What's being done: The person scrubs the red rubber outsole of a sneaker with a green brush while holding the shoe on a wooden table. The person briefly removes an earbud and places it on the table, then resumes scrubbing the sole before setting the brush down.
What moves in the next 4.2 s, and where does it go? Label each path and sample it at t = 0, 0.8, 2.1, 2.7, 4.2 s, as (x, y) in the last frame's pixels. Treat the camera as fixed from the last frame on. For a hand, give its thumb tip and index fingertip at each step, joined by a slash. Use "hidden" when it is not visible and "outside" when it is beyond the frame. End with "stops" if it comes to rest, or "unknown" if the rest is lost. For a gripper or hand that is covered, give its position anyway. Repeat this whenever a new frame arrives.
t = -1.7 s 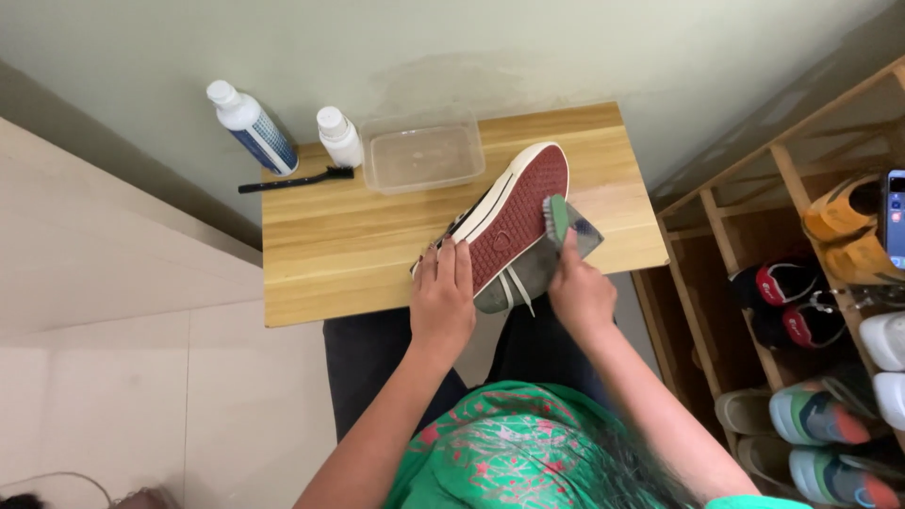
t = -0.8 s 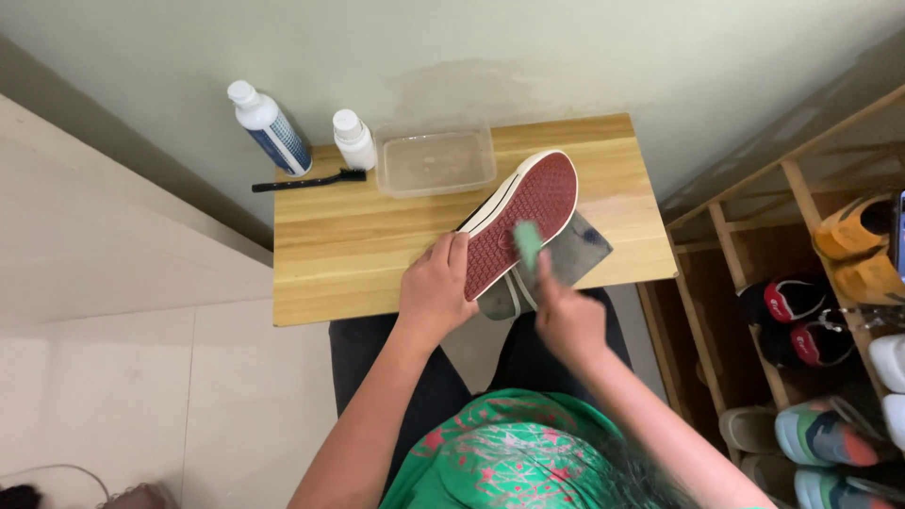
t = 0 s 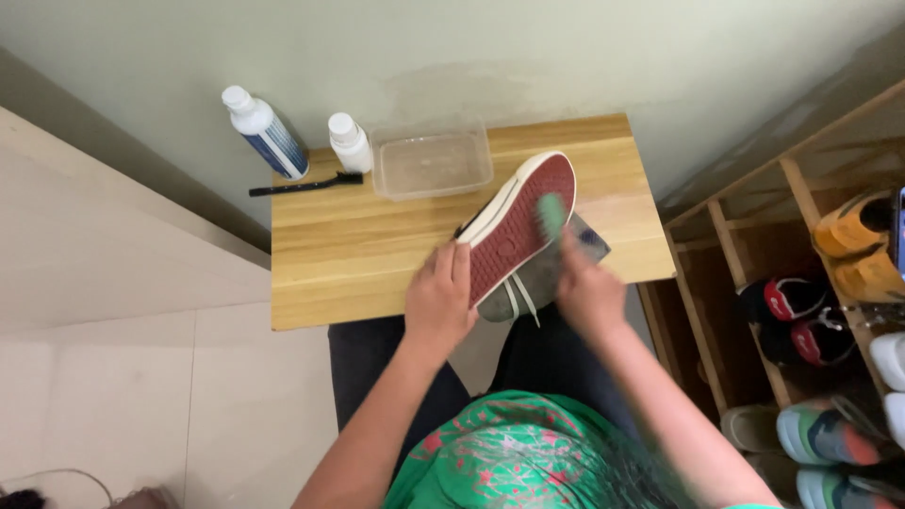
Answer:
green scrub brush: (553, 221) (552, 186) (571, 190) (569, 210) (557, 222)
right hand: (567, 266)/(561, 230) (569, 222)/(569, 195) (571, 234)/(572, 202) (569, 251)/(568, 218) (571, 262)/(566, 230)

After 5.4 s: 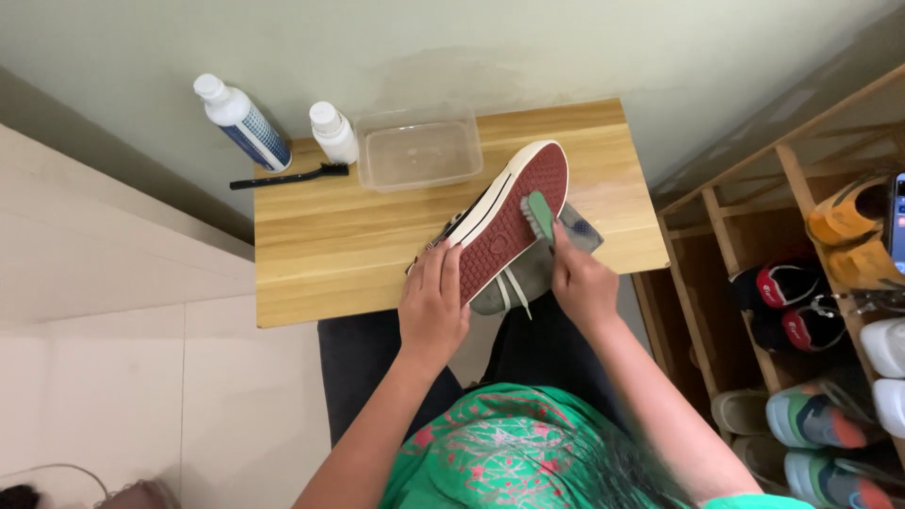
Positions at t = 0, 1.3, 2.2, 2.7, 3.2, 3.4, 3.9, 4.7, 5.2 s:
green scrub brush: (540, 219) (567, 164) (556, 209) (547, 185) (553, 182) (558, 182) (557, 198) (546, 214) (550, 226)
left hand: (459, 305)/(456, 245) (446, 301)/(468, 259) (465, 300)/(464, 255) (469, 295)/(463, 251) stops
right hand: (553, 261)/(544, 236) (576, 205)/(570, 173) (568, 243)/(564, 220) (557, 220)/(556, 195) (562, 219)/(563, 192) (562, 221)/(564, 196) (562, 238)/(561, 210) (551, 263)/(552, 225) (557, 275)/(554, 236)

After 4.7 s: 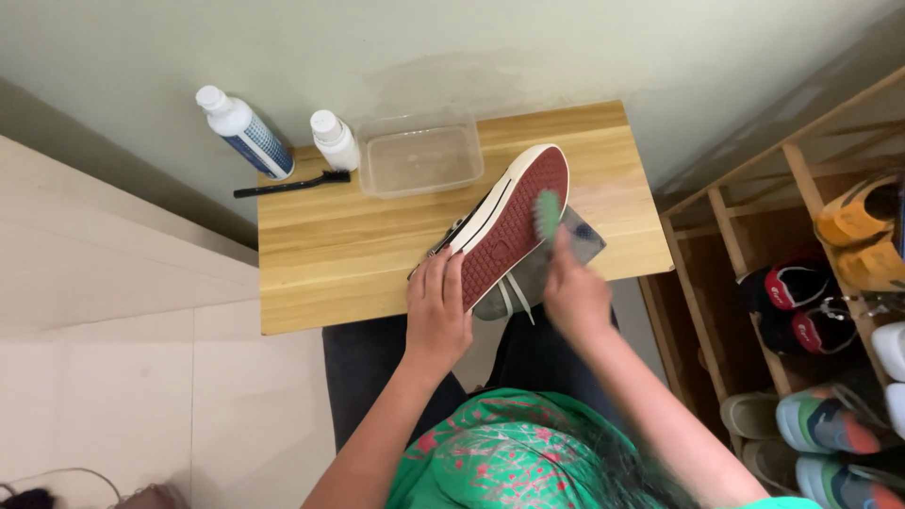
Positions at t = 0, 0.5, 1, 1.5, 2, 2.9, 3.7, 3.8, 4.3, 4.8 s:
green scrub brush: (547, 219) (552, 231) (562, 218) (556, 220) (537, 225) (556, 238) (556, 225) (545, 219) (534, 213) (545, 187)
left hand: (462, 299)/(461, 254) (463, 301)/(460, 254) (461, 306)/(460, 254) (461, 307)/(460, 254) (462, 308)/(460, 254) (454, 293)/(457, 251) (452, 295)/(455, 250) stops
right hand: (554, 268)/(554, 230) (559, 280)/(556, 241) (568, 262)/(565, 228) (568, 262)/(563, 228) (557, 268)/(551, 232) (568, 283)/(559, 248) (572, 267)/(566, 233) (563, 263)/(557, 231) (554, 258)/(549, 224) (561, 229)/(557, 198)

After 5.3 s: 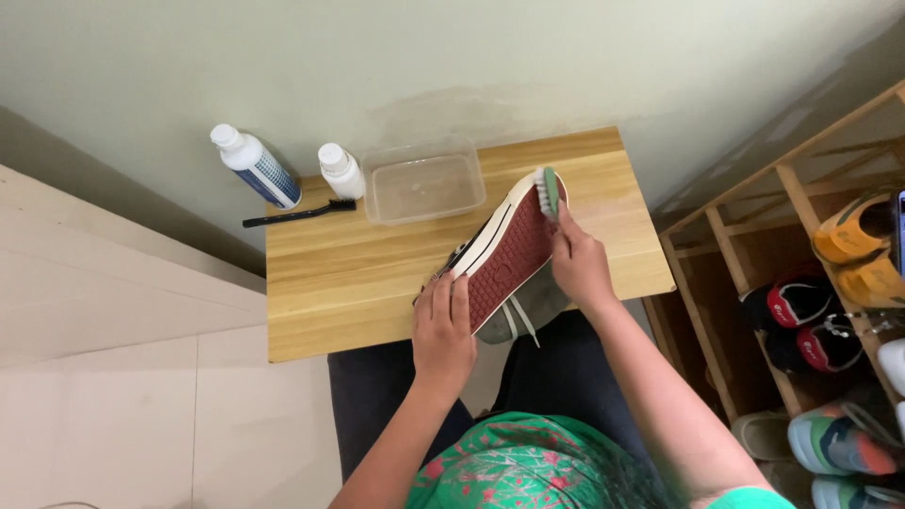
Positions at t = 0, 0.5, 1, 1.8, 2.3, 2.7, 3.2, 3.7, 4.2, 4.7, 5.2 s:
green scrub brush: (547, 195) (562, 200) (552, 177) (498, 267) (526, 261) (559, 245) (565, 243) (559, 230) (567, 234) stops
right hand: (564, 235)/(562, 205) (576, 234)/(572, 207) (565, 213)/(561, 185) (532, 280)/(533, 279) (553, 288)/(543, 267) (572, 279)/(563, 258) (568, 283)/(565, 253) (569, 265)/(565, 235) (577, 270)/(571, 240) (581, 261)/(572, 232) (581, 267)/(575, 241)

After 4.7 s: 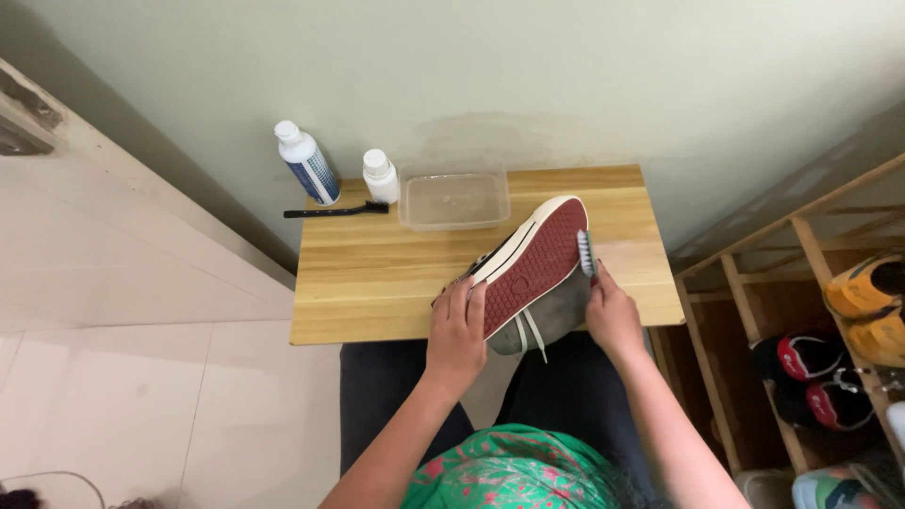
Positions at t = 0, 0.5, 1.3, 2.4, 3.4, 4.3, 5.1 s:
green scrub brush: (587, 254) (585, 258) (594, 261) (591, 225) (583, 262) (568, 260) (560, 262)
right hand: (596, 287)/(590, 260) (596, 293)/(592, 268) (601, 289)/(602, 270) (594, 261)/(596, 234) (586, 305)/(583, 271) (586, 301)/(579, 270) (574, 307)/(572, 273)

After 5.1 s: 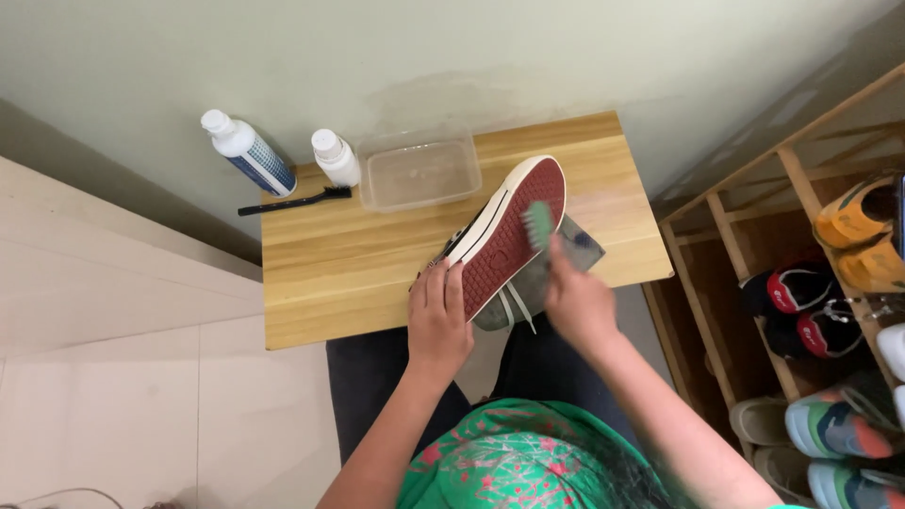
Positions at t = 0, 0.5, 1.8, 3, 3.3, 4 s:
green scrub brush: (539, 228) (550, 238) (550, 250) (549, 215) (549, 200) (575, 176)
right hand: (557, 274)/(552, 238) (563, 290)/(556, 254) (562, 298)/(556, 262) (574, 225)/(568, 208) (572, 203)/(572, 193) (585, 177)/(587, 171)

